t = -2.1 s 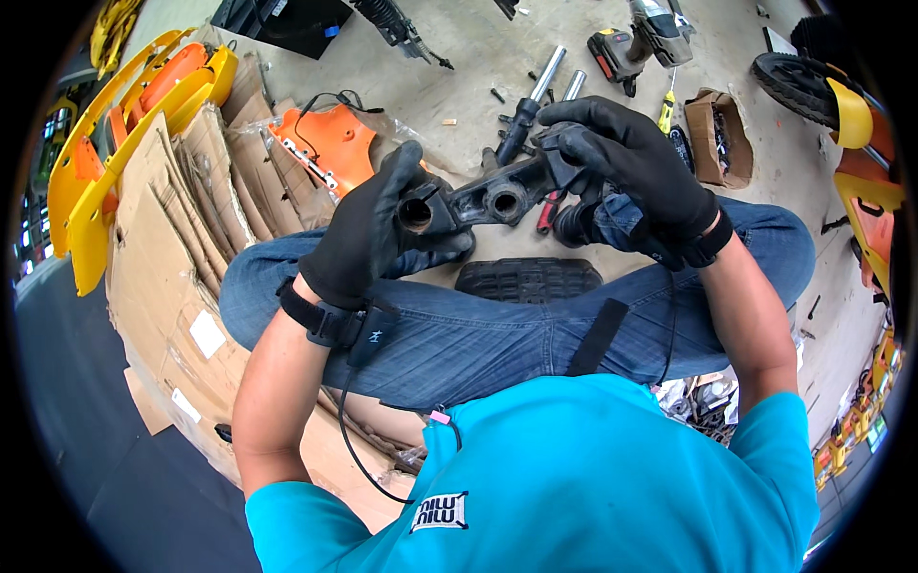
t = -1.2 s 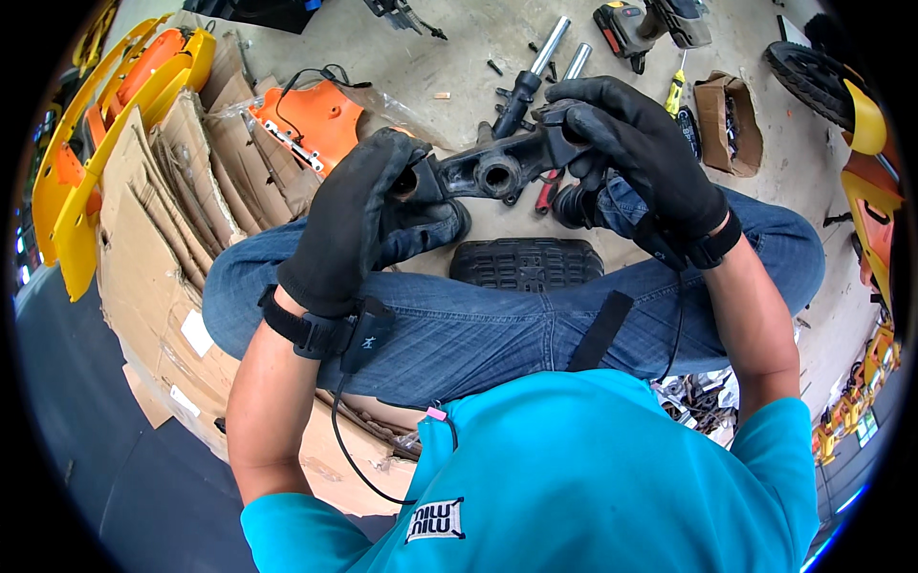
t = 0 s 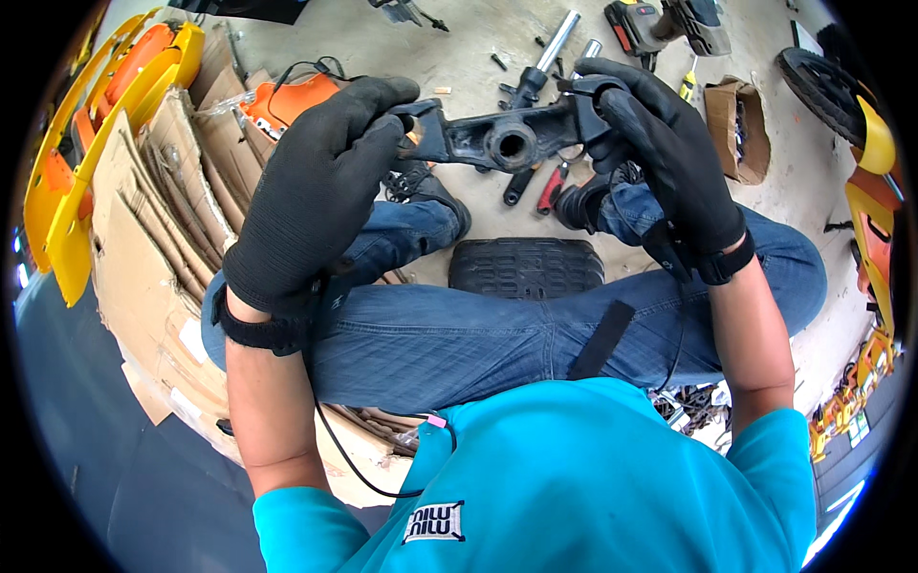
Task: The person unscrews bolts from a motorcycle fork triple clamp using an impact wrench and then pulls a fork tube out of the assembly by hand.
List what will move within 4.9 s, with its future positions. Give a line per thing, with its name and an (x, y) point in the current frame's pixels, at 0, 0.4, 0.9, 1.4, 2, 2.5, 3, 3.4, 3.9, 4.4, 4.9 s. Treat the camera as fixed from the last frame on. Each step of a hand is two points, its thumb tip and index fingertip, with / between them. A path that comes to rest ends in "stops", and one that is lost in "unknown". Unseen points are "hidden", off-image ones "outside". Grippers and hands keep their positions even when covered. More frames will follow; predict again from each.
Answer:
black triple clamp with steering stem: (509, 138) (514, 138) (517, 143) (518, 155) (503, 173) (496, 165) (536, 183) (546, 193) (540, 197) (521, 192) (469, 136)
left hand: (390, 124)/(408, 93) (381, 127)/(403, 97) (435, 186)/(434, 96) (428, 197)/(433, 118) (432, 224)/(427, 148) (404, 213)/(415, 129) (453, 225)/(459, 159) (457, 215)/(474, 152) (445, 218)/(466, 160) (432, 225)/(455, 148) (375, 182)/(394, 118)
right hand: (617, 100)/(586, 74) (621, 97)/(591, 78) (619, 98)/(589, 76) (625, 95)/(587, 86) (617, 102)/(576, 102) (615, 109)/(579, 93) (624, 146)/(604, 141) (631, 156)/(601, 131) (617, 166)/(567, 116) (628, 94)/(614, 82) (643, 84)/(641, 76)

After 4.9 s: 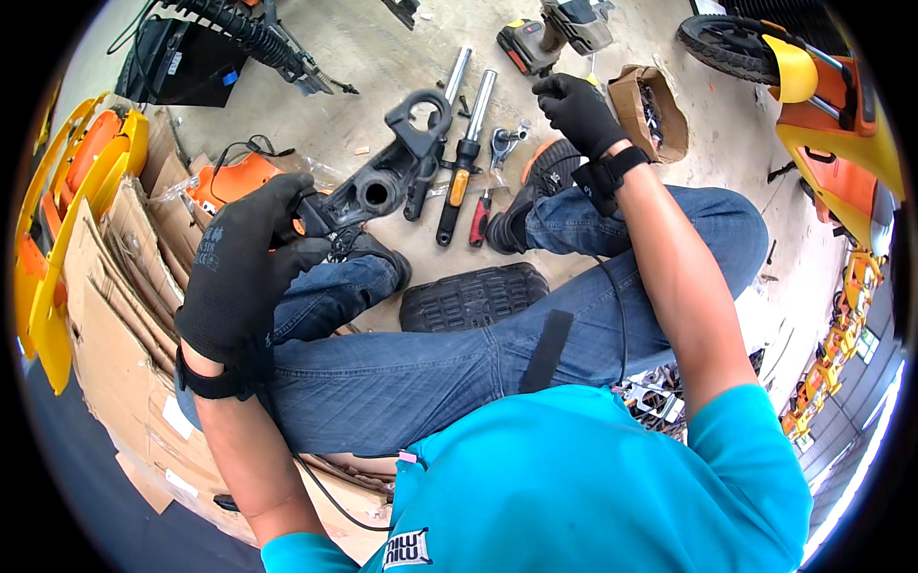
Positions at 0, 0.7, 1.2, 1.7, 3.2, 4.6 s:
left hand: (302, 245)/(307, 186) (298, 251)/(293, 207) (320, 254)/(309, 208) (321, 251)/(316, 186) (326, 253)/(328, 205) (328, 264)/(327, 196)
right hand: (539, 99)/(537, 92) (520, 123)/(525, 119) (516, 121)/(521, 124) (510, 122)/(522, 127) (526, 111)/(525, 119) (498, 91)/(499, 90)

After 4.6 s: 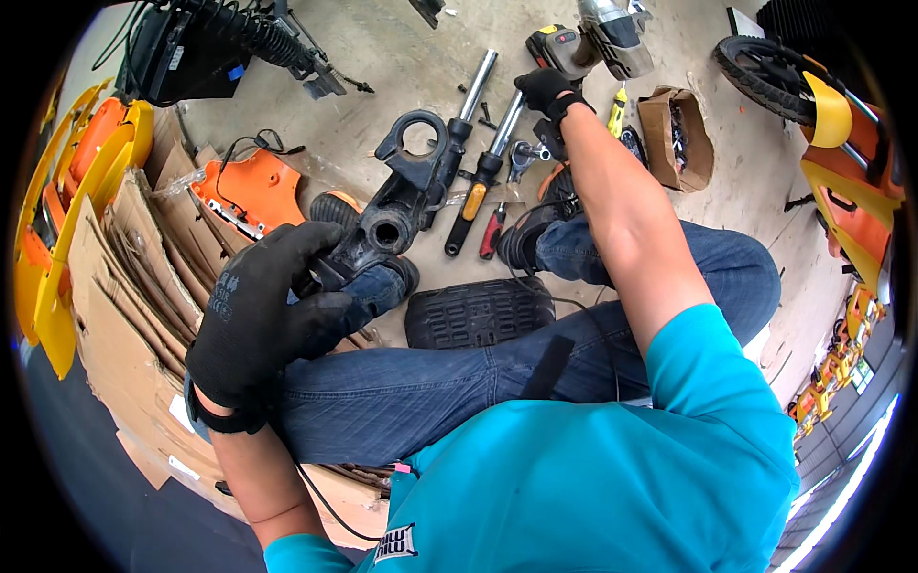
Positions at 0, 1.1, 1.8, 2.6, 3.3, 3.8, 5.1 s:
black triple clamp with steering stem: (387, 226) (375, 217) (266, 174) (272, 137) (304, 109) (318, 117) (318, 117)
chrome and black fork tube: (488, 168) (488, 168) (481, 165) (481, 165) (478, 165) (475, 169) (479, 315)
left hand: (337, 307)/(336, 235) (324, 293)/(324, 225) (251, 232)/(248, 208) (232, 145)/(240, 148) (263, 122)/(258, 107) (262, 175)/(262, 157) (501, 293)/(502, 241)
right hand: (521, 94)/(522, 92) (498, 70)/(500, 72) (487, 82)/(496, 77) (493, 96)/(502, 81) (492, 98)/(502, 83) (497, 97)/(506, 79) (496, 275)/(480, 254)

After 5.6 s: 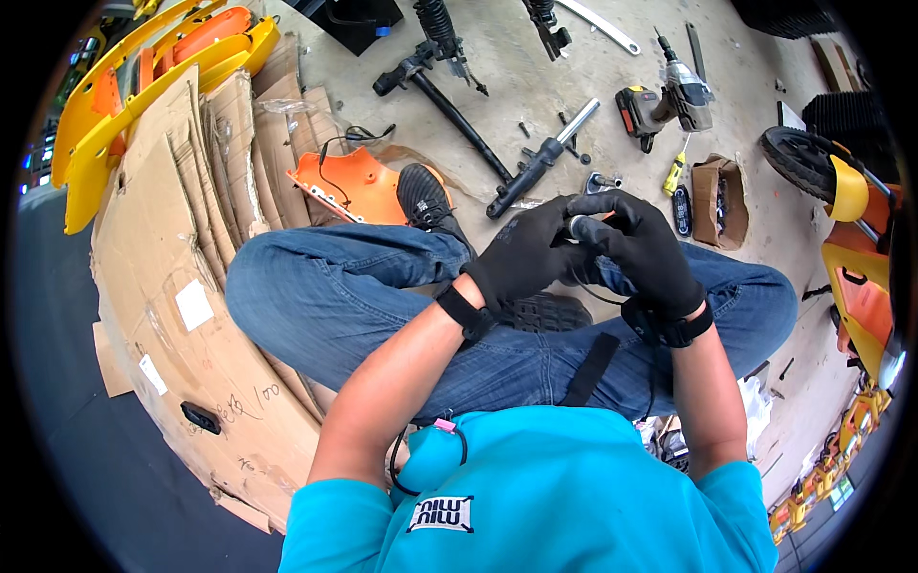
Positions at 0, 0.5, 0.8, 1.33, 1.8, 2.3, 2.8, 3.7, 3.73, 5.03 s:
chrome and black fork tube: (574, 236) (564, 245) (552, 245) (554, 250) (553, 247) (559, 242) (544, 231) (528, 208) (530, 207) hidden
chrome and black fork tube: (548, 152) (548, 152) (548, 152) (548, 152) (548, 152) (548, 152) (548, 152) (553, 159) (555, 157) (527, 184)
small round black fork cap: (578, 226) (579, 252) (578, 283) (578, 292) (574, 293) (565, 258) (557, 274) hidden hidden hidden
left hand: (591, 256)/(602, 206) (585, 279)/(581, 216) (577, 293)/(578, 244) (574, 308)/(573, 268) (571, 307)/(574, 265) (558, 266)/(569, 223) (565, 288)/(580, 264) (550, 240)/(550, 227) (552, 237)/(552, 222) (557, 204)/(539, 149)
right hand: (586, 225)/(577, 211) (592, 257)/(578, 235) (593, 291)/(580, 265) (593, 304)/(578, 280) (583, 299)/(574, 287) (582, 259)/(571, 257) (579, 148)/(579, 160) (552, 145)/(558, 141) (555, 143)/(561, 137) (530, 186)/(539, 161)

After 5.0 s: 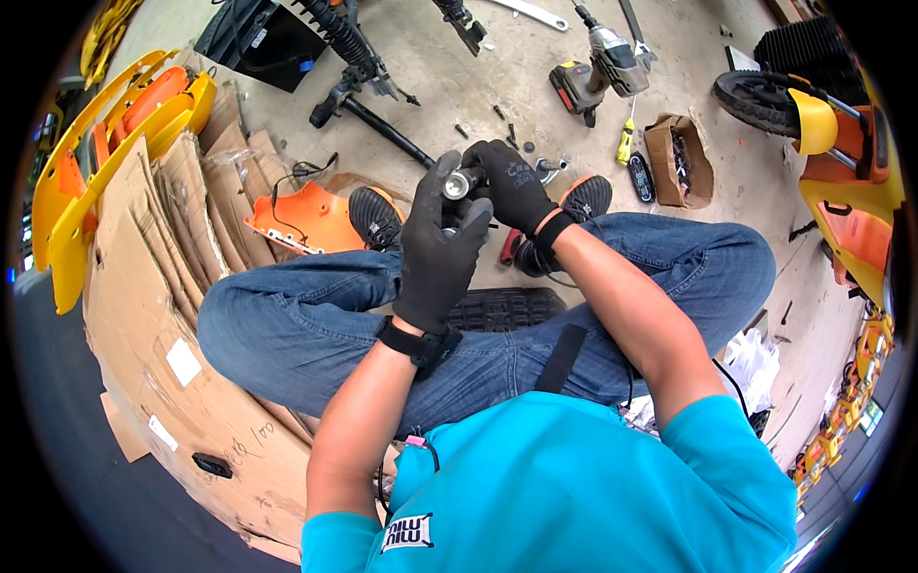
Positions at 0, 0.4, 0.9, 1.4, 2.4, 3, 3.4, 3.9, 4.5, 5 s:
chrome and black fork tube: (459, 189) (460, 181) (470, 158) (440, 160) (441, 188) (473, 180) (458, 182) (464, 184) (468, 174) (477, 177)
small round black fork cap: (528, 146) (528, 146) hidden hidden hidden (503, 185) (500, 187) (509, 188) (521, 204) (521, 204)
left hand: (482, 206)/(453, 155) (474, 213)/(457, 179) (513, 245)/(499, 203) (538, 244)/(526, 196) (520, 190)/(498, 158) (512, 199)/(496, 159) (518, 205)/(503, 161) (523, 210)/(508, 162) (532, 224)/(519, 180) (534, 220)/(510, 169)
right hand: (467, 189)/(471, 162) (544, 139)/(541, 135) (530, 143)/(537, 140) (533, 148)/(543, 151) (556, 151)/(543, 148) (521, 185)/(512, 176) (518, 190)/(515, 181) (524, 189)/(525, 164) (525, 204)/(532, 193) (528, 206)/(530, 183)

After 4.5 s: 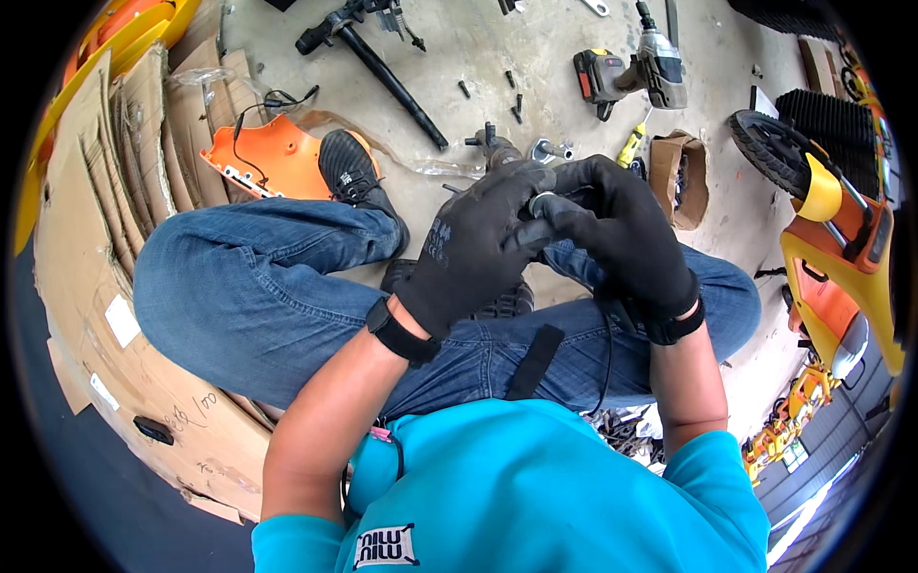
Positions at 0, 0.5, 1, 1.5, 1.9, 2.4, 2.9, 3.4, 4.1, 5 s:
chrome and black fork tube: hidden hidden (469, 206) (465, 209) (480, 232) (470, 231) (441, 216) (313, 132) (201, 277) (254, 290)
chrome and black fork tube: (512, 169) (517, 173) (512, 177) (532, 146) (533, 136) (537, 162) (541, 158) (542, 143) (553, 111) (514, 135)
small round black fork cap: (542, 205) (541, 204) (540, 233) (587, 173) (621, 130) (590, 167) (587, 159) (605, 128) hidden (553, 111)
left hand: (545, 227)/(543, 174) (547, 222)/(537, 160) (541, 241)/(530, 202) (536, 247)/(533, 213) (549, 302)/(551, 291) (502, 295)/(498, 275) (423, 228)/(418, 221) (255, 111)/(246, 102) (131, 280)/(143, 289) (234, 305)/(227, 293)
right hand: (550, 208)/(555, 194) (551, 210)/(554, 180) (539, 234)/(525, 192) (595, 165)/(566, 143) (597, 131)/(586, 112) (555, 182)/(546, 150) (552, 176)/(551, 145) (562, 146)/(567, 121) (584, 79)/(595, 96) (500, 146)/(505, 126)

